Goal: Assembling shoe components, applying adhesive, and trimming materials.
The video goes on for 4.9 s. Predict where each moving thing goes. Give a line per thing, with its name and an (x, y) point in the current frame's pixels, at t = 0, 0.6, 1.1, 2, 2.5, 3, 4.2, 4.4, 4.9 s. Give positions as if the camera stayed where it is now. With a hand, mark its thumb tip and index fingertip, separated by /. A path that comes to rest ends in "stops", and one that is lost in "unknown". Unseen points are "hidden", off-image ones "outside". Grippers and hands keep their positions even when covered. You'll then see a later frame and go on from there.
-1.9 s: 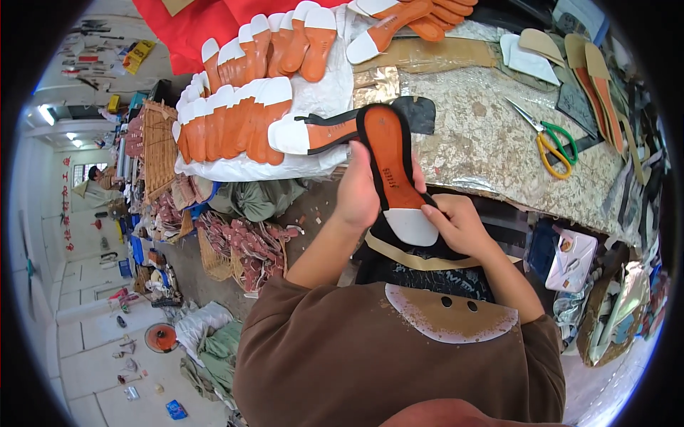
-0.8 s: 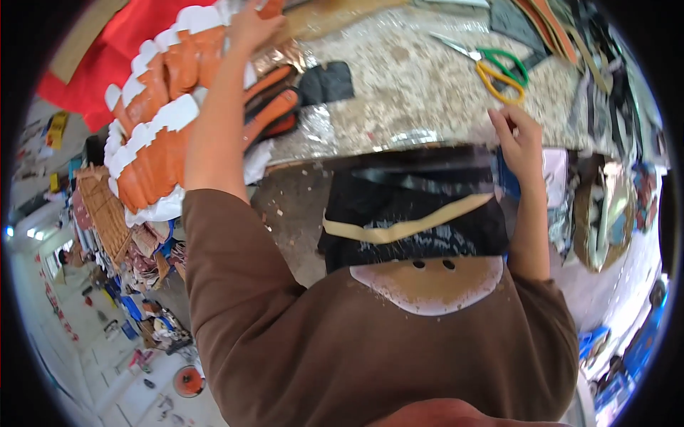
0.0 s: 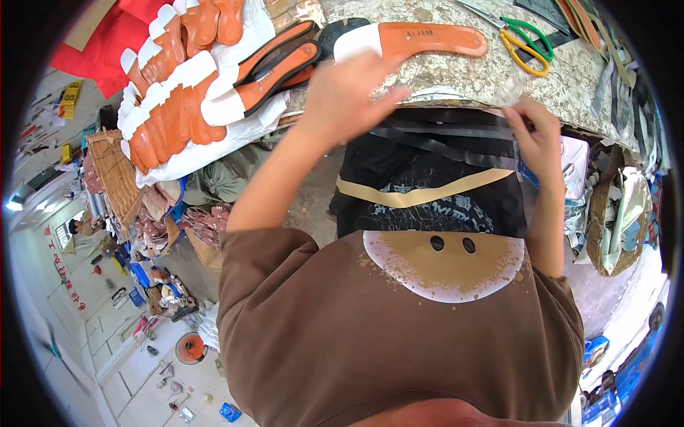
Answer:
orange insole with white toe: (409, 41) (409, 41) (407, 40) (411, 48) (408, 51) (413, 54) (458, 51) (462, 49) (411, 94)
black edging strip: (444, 126) (416, 106) (459, 59) (445, 47) (439, 79) (472, 73) (508, 84) (523, 87) (486, 81)
left hand: (400, 95)/(394, 65) (387, 124)/(389, 117) (370, 33)/(361, 21) (382, 44)/(368, 28) (385, 41)/(378, 33) (379, 47)/(376, 44) (455, 52)/(433, 47) (465, 61)/(435, 52) (417, 109)/(393, 100)
right hand: (502, 109)/(512, 116) (445, 113)/(447, 107) (451, 10)/(441, 6) (396, 29)/(389, 25) (396, 29)/(393, 19) (421, 39)/(427, 36) (477, 49)/(487, 42) (481, 46)/(501, 42) (508, 82)/(530, 103)

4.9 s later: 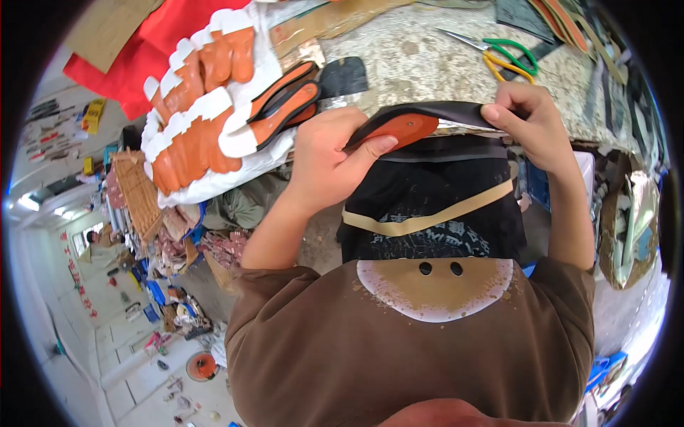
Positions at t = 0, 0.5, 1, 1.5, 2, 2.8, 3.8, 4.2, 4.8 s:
orange insole with white toe: (391, 130) (354, 128) (367, 124) (362, 121) (301, 155) (325, 117) (263, 148) (272, 136) (346, 193)
black edging strip: (449, 111) (349, 64) (356, 66) (356, 73) (291, 130) (353, 109) (263, 138) (268, 119) (348, 191)
scissors with green and yellow handles: (497, 54) (497, 54) (497, 54) (497, 54) (497, 54) (497, 54) (481, 60) (378, 180) (383, 179)
left hand: (394, 144)/(374, 137) (321, 100)/(342, 104) (372, 86)/(375, 89) (380, 101)/(375, 92) (350, 139)/(339, 124) (348, 151)/(383, 134) (249, 150)/(276, 135) (298, 138)/(298, 122) (328, 157)/(328, 137)
right hand: (479, 106)/(506, 123) (400, 112)/(405, 111) (384, 104)/(390, 97) (407, 134)/(418, 128) (423, 133)/(411, 129) (465, 135)/(480, 139) (507, 65)/(491, 38) (383, 216)/(386, 162) (381, 208)/(389, 164)

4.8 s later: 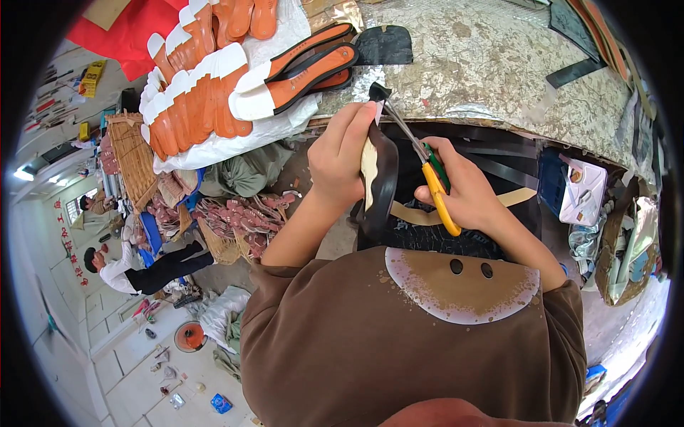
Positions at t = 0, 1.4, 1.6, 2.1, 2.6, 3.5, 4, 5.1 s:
orange insole with white toe: (376, 171) (334, 113) (368, 118) (374, 78) (329, 34) (295, 48) stops
orange insole with white toe: hidden hidden hidden hidden outside outside outside (197, 25)
black edging strip: (389, 171) (345, 91) (385, 104) (401, 31) hidden hidden hidden hidden
scissors with green and yellow handles: (425, 162) (528, 70) stops
left hand: (368, 129)/(375, 106) (366, 122)/(356, 104) (394, 135)/(388, 123) (372, 47)/(387, 70) outside outside outside (182, 9)/(167, 33)
right hand: (416, 194)/(426, 146) (443, 124)/(440, 123) (420, 149)/(437, 152) (444, 144)/(470, 149) (527, 83)/(534, 60) (523, 82)/(531, 62) (525, 83)/(533, 64) (521, 84)/(527, 69)

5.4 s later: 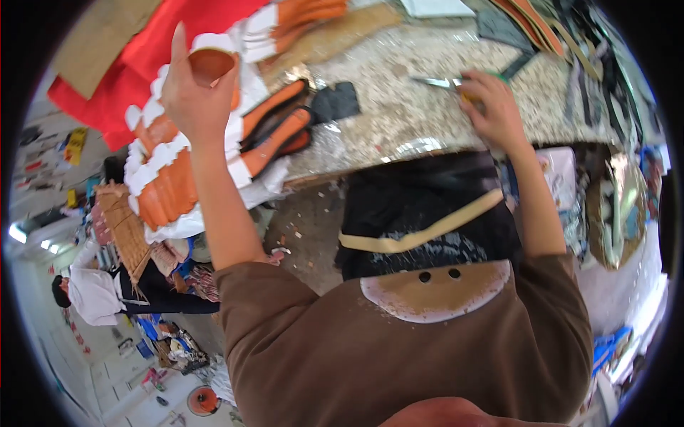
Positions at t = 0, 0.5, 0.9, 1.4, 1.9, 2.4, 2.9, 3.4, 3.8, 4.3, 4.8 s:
orange insole with white toe: (212, 66) (373, 114) (380, 114) (380, 114) (381, 110) (386, 110) (386, 110) (387, 113) (386, 113) (406, 110) (408, 110)
black edging strip: hidden (430, 181) (404, 177) (377, 188) (384, 146) (367, 97) (418, 119) (424, 128) (451, 132) (473, 141) (493, 143)
left hand: (236, 57)/(192, 34) (431, 115)/(413, 62) (350, 200)/(346, 197) (361, 201)/(358, 204) (349, 112)/(337, 108) (354, 116)/(344, 107) (353, 112)/(339, 94) (357, 108)/(354, 105) (355, 111)/(354, 109) (385, 109)/(387, 104) (414, 107)/(404, 102)
right hand: (470, 101)/(467, 85) (460, 173)/(463, 168) (452, 179)/(454, 175) (388, 193)/(383, 182) (383, 149)/(384, 160) (366, 93)/(363, 87) (361, 95)/(356, 93) (363, 90)/(370, 83) (392, 100)/(398, 94) (422, 97)/(424, 90) (447, 96)/(455, 89)

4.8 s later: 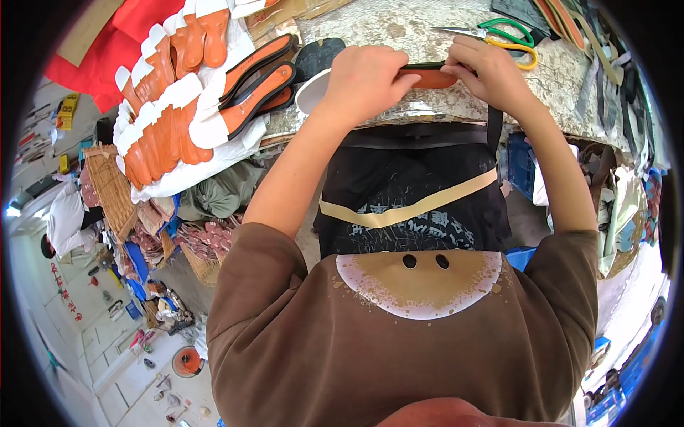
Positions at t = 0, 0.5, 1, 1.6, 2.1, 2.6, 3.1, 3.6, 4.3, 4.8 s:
orange insole with white toe: (406, 78) (410, 122) (345, 136) (358, 135) (360, 132) (341, 130) (357, 113) (352, 133) (245, 141) (280, 127)
black edging strip: (495, 123) (456, 108) (391, 80) (340, 74) (347, 73) (339, 106) (376, 90) (379, 114) (250, 115) (281, 105)
scissors with green and yellow handles: (498, 39) (498, 39) (498, 39) (498, 39) (498, 39) (498, 39) (498, 39) (498, 39) (498, 39) (456, 61)
left hand: (411, 73)/(400, 68) (409, 134)/(387, 120) (333, 116)/(342, 107) (358, 98)/(355, 88) (366, 99)/(365, 99) (359, 118)/(359, 114) (384, 137)/(391, 103) (358, 151)/(381, 148) (223, 141)/(258, 141) (282, 127)/(293, 114)
right hand: (449, 67)/(458, 60) (465, 103)/(497, 119) (440, 97)/(438, 92) (373, 124)/(381, 114) (391, 141)/(399, 133) (405, 129)/(399, 130) (398, 134)/(413, 130) (470, 143)/(487, 151) (515, 82)/(516, 74) (472, 87)/(476, 54)

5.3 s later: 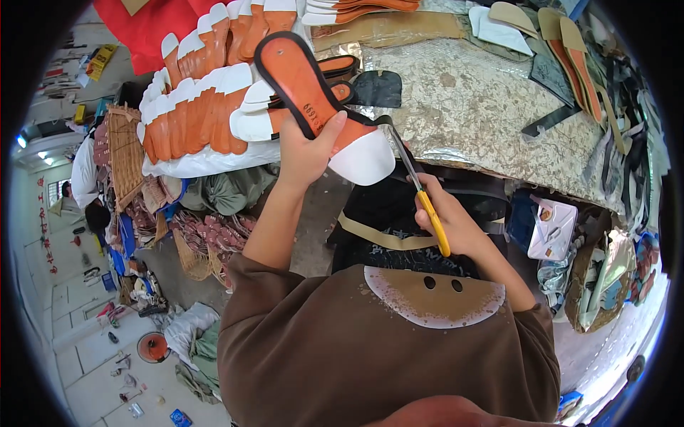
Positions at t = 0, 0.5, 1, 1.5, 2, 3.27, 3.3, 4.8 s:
orange insole with white toe: (323, 110) (384, 210) (318, 160) (349, 133) (386, 140) (275, 88) (275, 88) hidden
black edging strip: (329, 91) (413, 211) (325, 144) (362, 110) (403, 127) hidden hidden hidden
scissors with green and yellow handles: (421, 192) (429, 194) (465, 176) (525, 114) stops
left hand: (340, 115)/(338, 105) (377, 178)/(383, 150) (362, 155)/(362, 139) (379, 131)/(370, 111) (405, 147)/(404, 147) (373, 75)/(363, 62) (383, 96)/(378, 82) outside
right hand: (408, 216)/(414, 178) (421, 214)/(414, 179) (456, 191)/(455, 167) (466, 171)/(454, 168) (424, 167)/(436, 179) (481, 159)/(477, 158) (477, 163)/(475, 162) (409, 18)/(413, 15)

